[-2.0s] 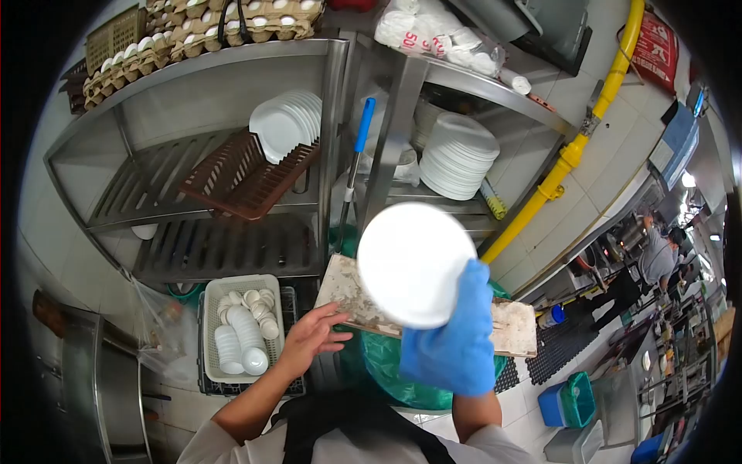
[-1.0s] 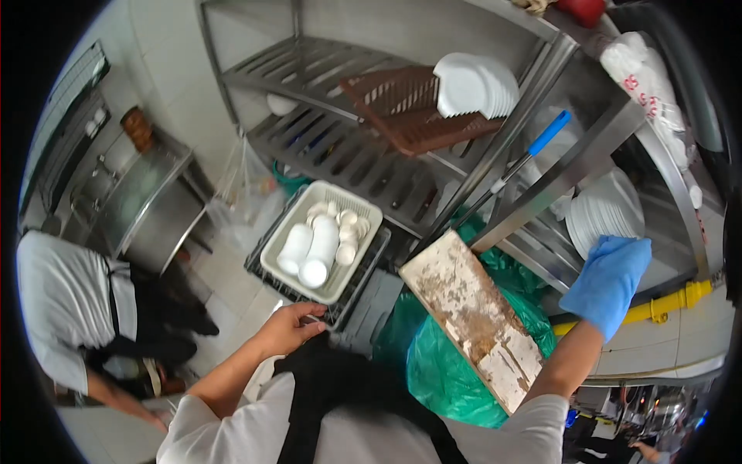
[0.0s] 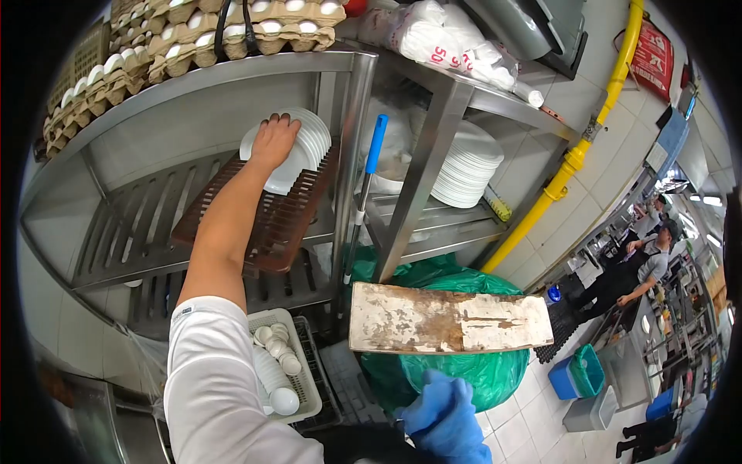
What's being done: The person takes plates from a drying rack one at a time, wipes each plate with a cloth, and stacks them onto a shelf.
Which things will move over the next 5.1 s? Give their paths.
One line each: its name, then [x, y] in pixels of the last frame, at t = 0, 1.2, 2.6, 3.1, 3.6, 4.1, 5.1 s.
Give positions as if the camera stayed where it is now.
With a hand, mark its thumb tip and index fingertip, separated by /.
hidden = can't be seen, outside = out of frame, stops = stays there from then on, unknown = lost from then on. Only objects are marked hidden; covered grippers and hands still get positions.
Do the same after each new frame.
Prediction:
blue cloth: [445, 420] [362, 416] [405, 387] [441, 364] [406, 348] [409, 350] [445, 381]
white round plate: [274, 159] [321, 415] [353, 369] [373, 392] [373, 374] [360, 353] [428, 408]
left hand: [286, 130]/[291, 123] [280, 412]/[284, 397] [305, 383]/[327, 357] [324, 382]/[350, 371] [332, 377]/[351, 361] [314, 365]/[335, 345] [385, 372]/[373, 339]
right hand: [414, 410]/[439, 380] [309, 424]/[306, 402] [374, 367]/[372, 354] [392, 352]/[391, 331] [374, 355]/[373, 337] [389, 369]/[386, 353] [423, 381]/[410, 363]

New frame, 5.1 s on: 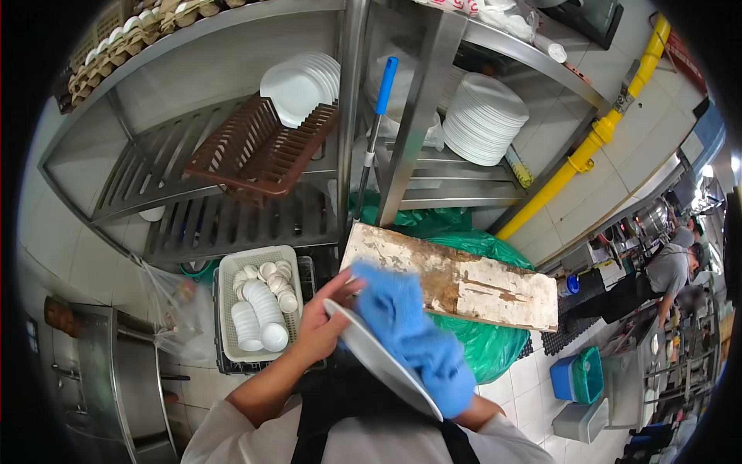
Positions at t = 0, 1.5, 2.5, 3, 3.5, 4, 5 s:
blue cloth: [412, 334] [505, 162] [400, 334] [377, 364] [415, 374] [418, 306] [376, 297]
white round plate: [383, 358] [503, 116] [493, 96] stops
white round plate: [290, 93] [290, 93] [290, 93] [291, 94] [266, 73] [331, 296] [366, 307]
left hand: [344, 306]/[344, 271] [330, 357]/[320, 341] [292, 117]/[295, 97] [307, 69]/[310, 67] [230, 56]/[225, 53] [279, 261]/[283, 258] [324, 294]/[351, 287]
right hand: [386, 328]/[378, 305] [515, 135]/[515, 139] [380, 312]/[387, 303] [333, 346]/[341, 327] [398, 342]/[392, 334] [365, 290]/[365, 250] [359, 324]/[351, 305]

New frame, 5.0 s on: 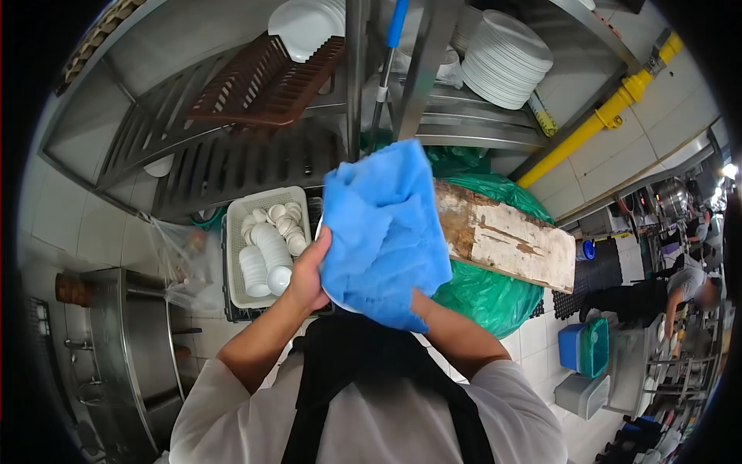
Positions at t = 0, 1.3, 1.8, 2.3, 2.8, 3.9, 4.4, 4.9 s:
blue cloth: [384, 234] [383, 217] [437, 328] [347, 225] [466, 309] [526, 98] [541, 119] [512, 86]
white round plate: [373, 246] [381, 275] [359, 284] [389, 289] [396, 260] [526, 40] stops
left hand: [325, 227]/[356, 222] [340, 242]/[336, 214] [307, 246]/[308, 213] [357, 245]/[318, 197] [352, 238]/[356, 237] [335, 315]/[334, 302] [326, 258]/[328, 242] [261, 247]/[264, 236]
right hand: [364, 264]/[357, 242] [364, 243]/[356, 219] [397, 290]/[398, 260] [349, 270]/[351, 242] [443, 290]/[465, 261] [536, 67]/[531, 71] [549, 94]/[545, 98] [537, 52]/[528, 57]

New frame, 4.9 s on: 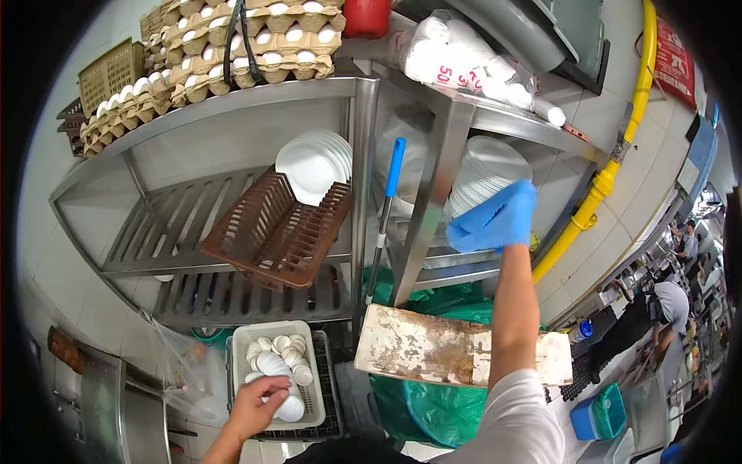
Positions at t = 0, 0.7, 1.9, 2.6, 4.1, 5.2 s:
blue cloth: [496, 220] [384, 449] [437, 413] [440, 393] [377, 388] [424, 444]
white round plate: [306, 173] [309, 171] [324, 376] [386, 400] [365, 385] [364, 433]
left hand: [286, 392]/[287, 382] [316, 157]/[326, 140] [280, 343]/[285, 332] [359, 410]/[374, 398] [321, 367]/[354, 359] [330, 395]/[322, 363]
right hand: [516, 181]/[509, 188] [343, 424]/[352, 421] [396, 414]/[404, 378] [429, 377]/[435, 368] [355, 395]/[362, 370] [383, 435]/[384, 410]

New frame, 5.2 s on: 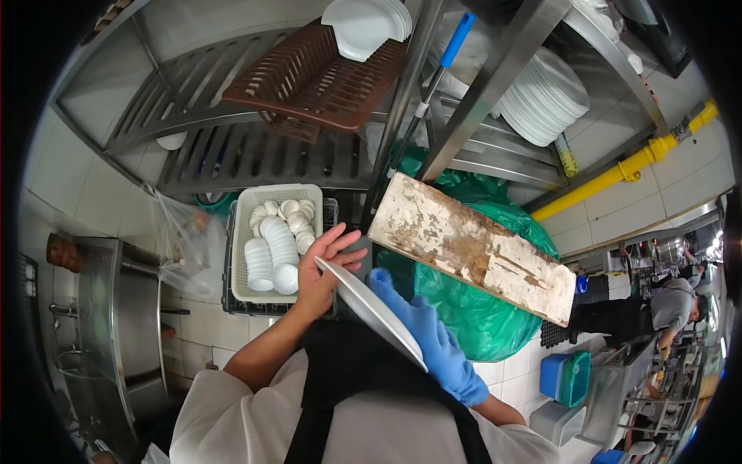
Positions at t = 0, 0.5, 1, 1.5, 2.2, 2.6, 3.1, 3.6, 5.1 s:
blue cloth: [431, 339] [411, 282] [476, 323] [578, 175] [577, 162] [467, 298] [451, 366] [477, 336] [494, 310]
white round plate: [371, 313] [402, 323] [418, 265] [569, 114] [563, 81] stops
white round plate: [356, 28] [356, 28] [356, 28] [356, 28] [356, 28] [356, 28] [358, 26] outside [422, 291]
left hand: [345, 259]/[340, 221] [383, 273]/[365, 212] [376, 238]/[384, 240] [348, 297]/[356, 286] [315, 283]/[316, 272] [347, 49]/[349, 34] [377, 5]/outside outside [404, 283]/[419, 278]
right hand: [390, 320]/[396, 290] [380, 291]/[381, 269] [468, 288]/[476, 281] [601, 141]/[591, 136] [591, 120]/[587, 124] [444, 269]/[456, 271] [431, 314]/[443, 311] [440, 313]/[443, 293] [504, 278]/[505, 272]

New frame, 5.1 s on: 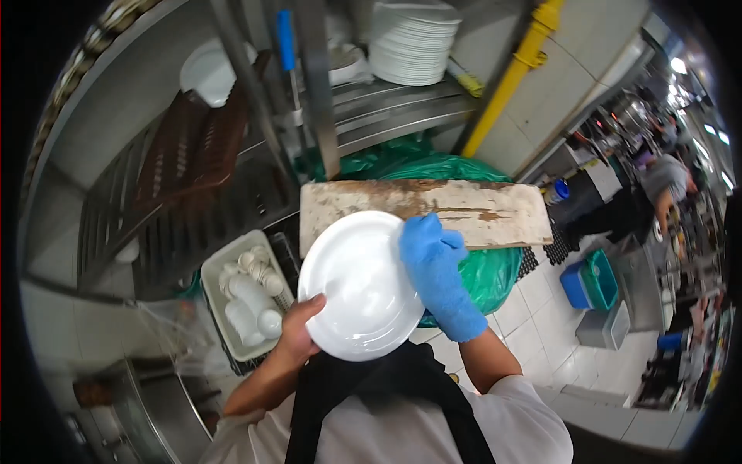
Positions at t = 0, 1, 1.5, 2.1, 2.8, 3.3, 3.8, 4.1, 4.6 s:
blue cloth: [438, 273] [345, 293] [354, 244] [398, 332] [421, 336] [465, 202] [442, 59] [441, 62] [323, 259]
white round plate: [363, 285] [295, 248] [344, 297] [329, 333] [335, 280] [424, 102] [442, 7] [412, 2] [412, 2]
left hand: [317, 293]/[342, 279] [235, 255]/[273, 230] [292, 273]/[295, 249] [274, 288]/[283, 259] [284, 270]/[295, 265] [295, 290]/[303, 270] [262, 345]/[261, 336] [266, 336]/[260, 314] [127, 327]/[141, 283]
right hand: [433, 235]/[431, 229] [327, 292]/[317, 277] [347, 277]/[340, 239] [367, 311]/[348, 287] [365, 320]/[365, 276] [479, 127]/[478, 122] [451, 15]/[454, 14] [428, 21]/[432, 26] [283, 308]/[291, 268]

